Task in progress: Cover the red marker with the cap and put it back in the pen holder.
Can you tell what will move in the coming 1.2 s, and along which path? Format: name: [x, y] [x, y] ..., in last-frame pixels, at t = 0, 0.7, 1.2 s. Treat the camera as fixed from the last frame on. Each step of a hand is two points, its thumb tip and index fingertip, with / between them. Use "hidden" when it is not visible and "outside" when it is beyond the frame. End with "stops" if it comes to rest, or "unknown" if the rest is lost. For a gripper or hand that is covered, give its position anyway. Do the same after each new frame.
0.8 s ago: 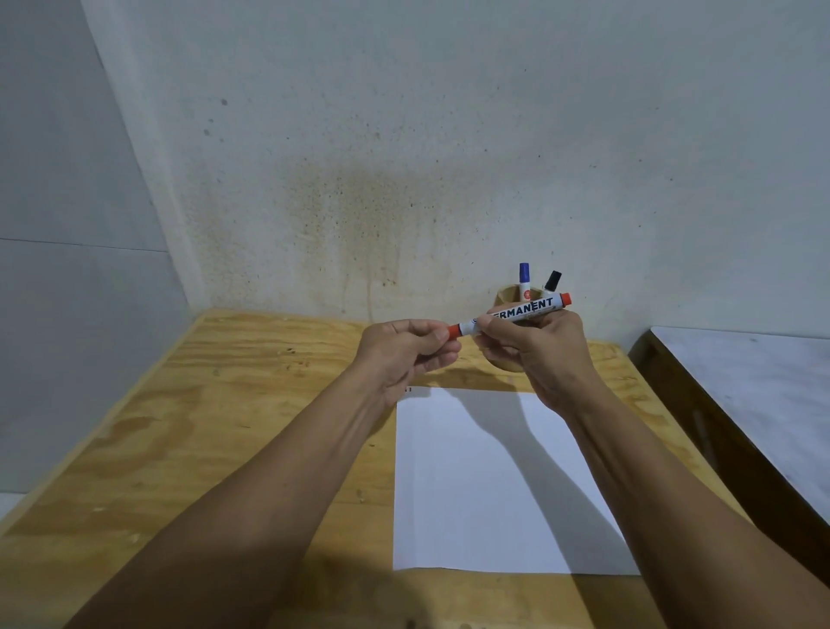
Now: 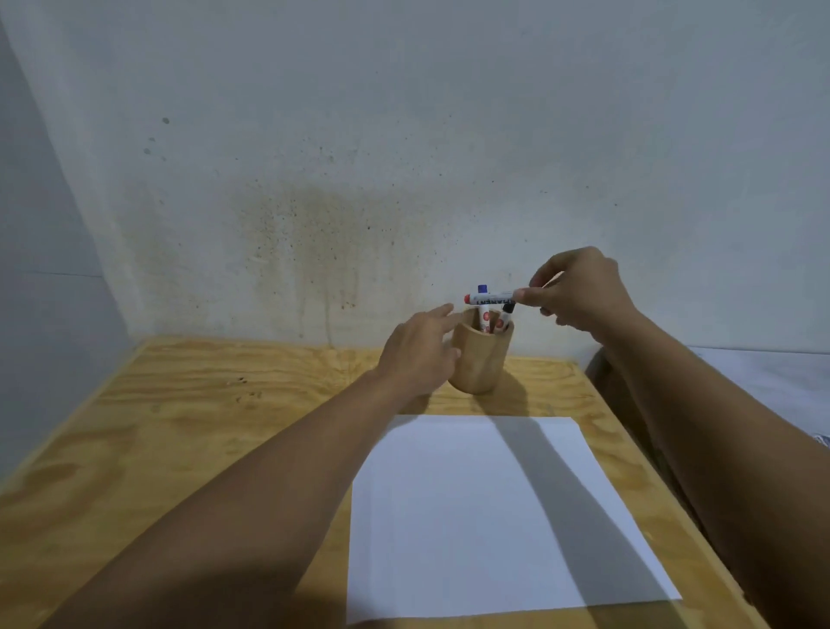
red permanent marker: [503, 297] [486, 307] [483, 317]
left hand: [457, 348]/[462, 307] [442, 358]/[464, 319] [441, 367]/[463, 319]
right hand: [511, 290]/[530, 293] [484, 286]/[488, 280] [486, 288]/[485, 284]

